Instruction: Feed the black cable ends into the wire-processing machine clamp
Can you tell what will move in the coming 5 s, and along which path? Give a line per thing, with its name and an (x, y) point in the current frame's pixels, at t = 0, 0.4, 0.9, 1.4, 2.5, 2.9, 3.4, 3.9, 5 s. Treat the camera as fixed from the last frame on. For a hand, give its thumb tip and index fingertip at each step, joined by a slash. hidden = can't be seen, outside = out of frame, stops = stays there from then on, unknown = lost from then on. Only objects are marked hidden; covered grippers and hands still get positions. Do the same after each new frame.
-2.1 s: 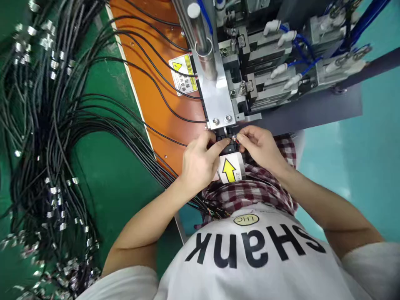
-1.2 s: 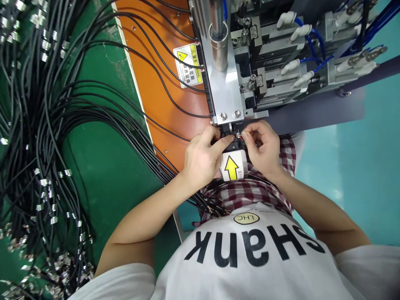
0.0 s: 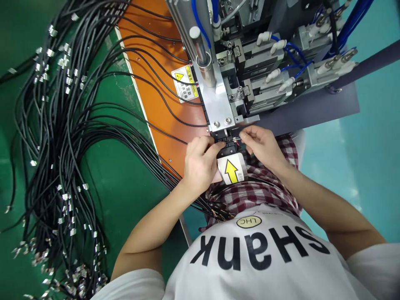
black cable: (151, 126) (151, 124) (152, 125) (149, 123) (145, 110) stops
black cable: hidden hidden hidden hidden (147, 170) (140, 163) (149, 173) (153, 172) (154, 173)
left hand: (217, 148)/(225, 144) (216, 148)/(225, 145) (217, 147)/(224, 145) (204, 156)/(209, 152) (196, 210)/(196, 208) (224, 206)/(227, 195) (240, 190)/(244, 185) (240, 178)/(238, 176) (236, 171)/(234, 166)
right hand: (240, 134)/(240, 140) (241, 142)/(241, 144) (241, 135)/(242, 141) (238, 139)/(239, 144) (272, 158)/(269, 161) (250, 180)/(247, 178) (245, 182)/(243, 184) (248, 171)/(250, 168) (237, 169)/(239, 172)

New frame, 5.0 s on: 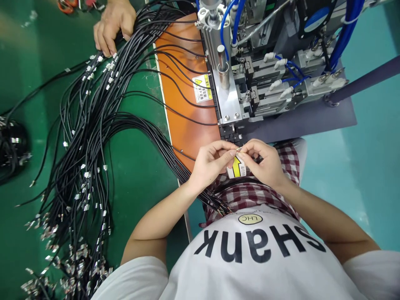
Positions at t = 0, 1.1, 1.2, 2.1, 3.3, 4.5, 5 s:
left hand: (240, 152)/(238, 152) (239, 152)/(235, 153) (237, 150)/(236, 152) (237, 152)/(235, 154) (242, 159)/(238, 158) (243, 161)/(240, 159) (240, 158)/(236, 157)

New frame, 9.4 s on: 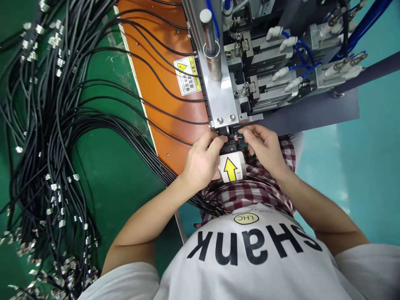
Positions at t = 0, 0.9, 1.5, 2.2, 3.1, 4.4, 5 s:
black cable: (153, 124) (153, 120) (153, 120) (152, 120) (144, 110) (136, 77) (136, 77)
left hand: (220, 147)/(229, 140) (219, 146)/(229, 142) (219, 147)/(229, 142) (220, 148)/(227, 143) (144, 126)/(152, 109) (160, 188)/(162, 197) (161, 190)/(165, 188)
right hand: (241, 132)/(239, 136) (244, 137)/(245, 139) (239, 137)/(242, 142) (241, 132)/(240, 141) (265, 153)/(263, 154) (253, 174)/(252, 176) (247, 174)/(247, 177)

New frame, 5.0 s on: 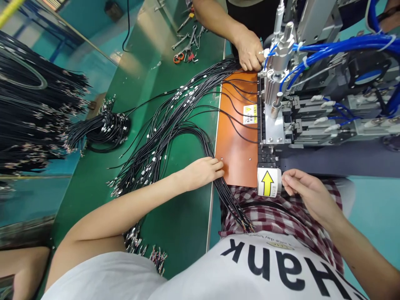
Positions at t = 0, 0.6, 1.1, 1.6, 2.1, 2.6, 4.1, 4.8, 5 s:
black cable: (212, 160) (223, 155) (227, 150) (230, 149) stops
left hand: (218, 173)/(219, 174) (223, 161)/(226, 159) (249, 171)/(252, 169) (278, 168)/(280, 168) (278, 168)/(277, 167) (284, 170)/(282, 167) (286, 168)/(278, 167) (285, 168)/(279, 169) (282, 170)/(278, 166)
right hand: (285, 176)/(283, 182) (265, 193)/(265, 169) (278, 176)/(272, 171) (290, 166)/(286, 167) (282, 171)/(283, 170) (278, 170)/(280, 172) (284, 169)/(282, 168) (283, 167)/(283, 170) (287, 165)/(287, 169)

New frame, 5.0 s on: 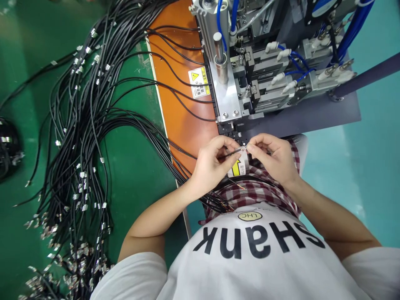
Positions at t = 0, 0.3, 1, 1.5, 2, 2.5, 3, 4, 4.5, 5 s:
black cable: (173, 143) (174, 138) (174, 127) (174, 124) stops
left hand: (242, 156)/(239, 151) (228, 151)/(234, 145) (225, 141)/(234, 135) (224, 140)/(234, 134) (224, 139)/(233, 133) (227, 139)/(234, 134) (225, 138)/(234, 133) (224, 138)/(234, 134) (225, 138)/(234, 133) (224, 139)/(231, 133)
right hand: (248, 147)/(249, 151) (244, 140)/(247, 144) (240, 129)/(243, 134) (241, 129)/(243, 133) (242, 129)/(244, 133) (243, 130)/(244, 134) (244, 130)/(243, 133) (239, 126)/(243, 133) (244, 131)/(246, 133) (248, 134)/(243, 129)

